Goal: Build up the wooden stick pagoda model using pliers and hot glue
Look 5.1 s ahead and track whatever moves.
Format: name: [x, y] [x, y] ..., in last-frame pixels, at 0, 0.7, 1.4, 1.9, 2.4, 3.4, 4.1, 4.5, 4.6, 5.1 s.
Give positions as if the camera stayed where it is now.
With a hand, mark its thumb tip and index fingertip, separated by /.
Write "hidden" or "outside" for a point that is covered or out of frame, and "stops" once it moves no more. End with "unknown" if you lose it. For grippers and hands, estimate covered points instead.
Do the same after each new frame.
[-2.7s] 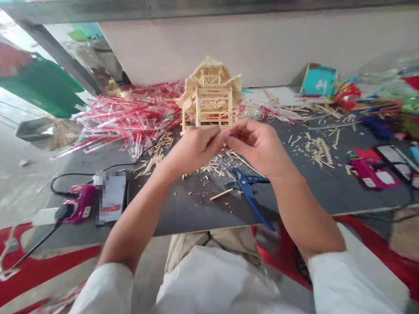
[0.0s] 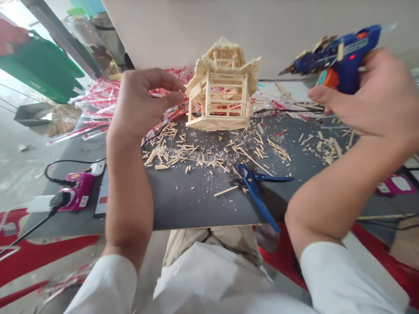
blue hot glue gun: [340, 58] [287, 60] [255, 64] [247, 71] [247, 71] [259, 64] [263, 62] [299, 44] [304, 44] [305, 45]
left hand: [186, 100]/[183, 91] [190, 103]/[187, 96] [186, 103]/[185, 93] [188, 105]/[187, 95] [190, 105]/[188, 96] [196, 105]/[188, 99] [201, 109]/[198, 104] [207, 108]/[204, 103] stops
right hand: [312, 93]/[330, 76] [252, 94]/[279, 61] [249, 88]/[256, 59] [248, 92]/[252, 69] [249, 91]/[250, 69] [262, 87]/[260, 56] [261, 86]/[266, 56] [281, 84]/[294, 55] [285, 82]/[300, 55] [290, 79]/[301, 54]

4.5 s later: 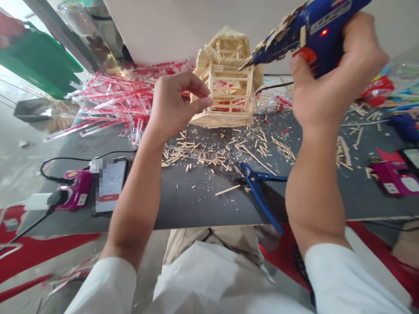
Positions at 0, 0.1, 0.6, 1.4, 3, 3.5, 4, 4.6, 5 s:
blue hot glue gun: [314, 30] [319, 29] [320, 31] [325, 31] hidden [301, 94] [299, 97] [299, 97] [311, 82]
left hand: [210, 103]/[207, 98] [211, 104]/[207, 99] [212, 104]/[207, 101] [211, 103]/[209, 102] [214, 104]/[207, 93] [214, 93]/[204, 90] [213, 101]/[209, 99] [211, 104]/[208, 99] [211, 103]/[211, 98]
right hand: [291, 77]/[307, 43] [295, 74]/[313, 42] [301, 71]/[316, 42] [306, 57]/[325, 36] unknown

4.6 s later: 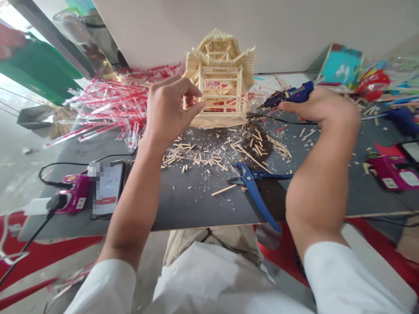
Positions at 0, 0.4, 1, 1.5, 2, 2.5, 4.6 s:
blue hot glue gun: [291, 95] [300, 80] [323, 42] [299, 57] [293, 61] [293, 62] [328, 34]
tiny cut wooden stick piece: hidden hidden hidden hidden [167, 80] [173, 75] [196, 95]
left hand: [202, 106]/[199, 101] [201, 105]/[201, 100] [179, 88]/[181, 83] [166, 108]/[181, 89] [185, 91]/[179, 75] [180, 90]/[179, 71] [195, 104]/[195, 92]

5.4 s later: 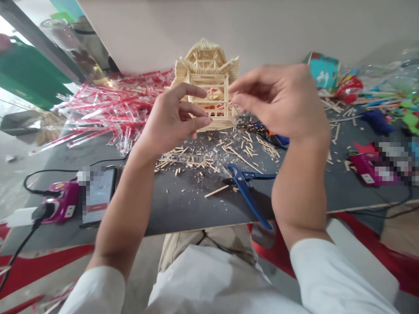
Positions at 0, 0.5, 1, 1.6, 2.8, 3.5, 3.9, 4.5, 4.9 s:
left hand: [210, 123]/[206, 99] [214, 120]/[214, 99] [192, 104]/[192, 98] [185, 102]/[187, 96] [186, 101]/[186, 98] [185, 100]/[181, 96] [185, 102]/[185, 98] [183, 105]/[183, 98] [184, 106]/[185, 94]
right hand: [237, 101]/[232, 94] [213, 116]/[216, 117] [226, 106]/[228, 108] [224, 109]/[224, 111] [225, 103]/[227, 105] [221, 105]/[227, 107] [225, 106]/[226, 107] [231, 91]/[231, 91] [219, 105]/[222, 102]

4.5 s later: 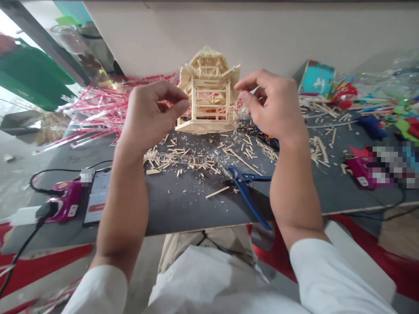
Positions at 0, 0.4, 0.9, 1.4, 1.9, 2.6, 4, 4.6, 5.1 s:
wooden stick pagoda model: [209, 91] [209, 91] [209, 91] [208, 89] [208, 89] [210, 88] [227, 96] [226, 91] [224, 90]
left hand: [186, 109]/[187, 102] [188, 110]/[189, 99] [192, 112]/[192, 102] [211, 126]/[212, 120] [202, 126]/[210, 125] [196, 114]/[200, 113] [203, 122]/[201, 122] [202, 124]/[201, 124] [206, 127]/[201, 129]
right hand: [233, 97]/[232, 97] [221, 109]/[223, 106] [222, 108]/[224, 107] [242, 102]/[240, 99] [236, 110]/[238, 107] [232, 94]/[240, 96] [244, 90]/[249, 90] [240, 98]/[251, 93] [239, 99]/[252, 95]

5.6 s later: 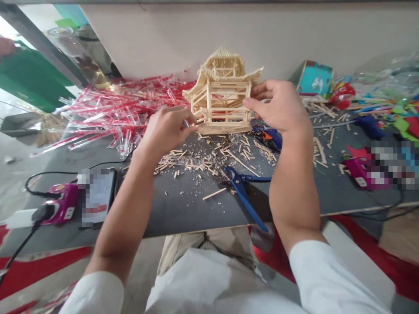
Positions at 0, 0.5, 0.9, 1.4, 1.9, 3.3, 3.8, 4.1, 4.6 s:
wooden stick pagoda model: [223, 93] [220, 93] [220, 93] [220, 93] [223, 93] [226, 106] [199, 90] [192, 97] [202, 101]
long thin wooden stick: [241, 164] [241, 164] [241, 162] [253, 144] [263, 86] [264, 119] [242, 119] [232, 123] [241, 124]
left hand: [196, 129]/[195, 125] [169, 131]/[163, 126] [172, 131]/[167, 131] [183, 122]/[181, 127] [212, 123]/[207, 129] [214, 155]/[208, 148] [195, 152]/[192, 147] [194, 151]/[190, 147] [193, 155]/[188, 152]
right hand: [239, 102]/[251, 98] [239, 158]/[243, 161] [238, 161]/[242, 162] [253, 151]/[257, 151] [251, 94]/[254, 113] [239, 131]/[246, 134] [221, 127]/[225, 133] [214, 127]/[218, 132] [221, 133]/[222, 135]

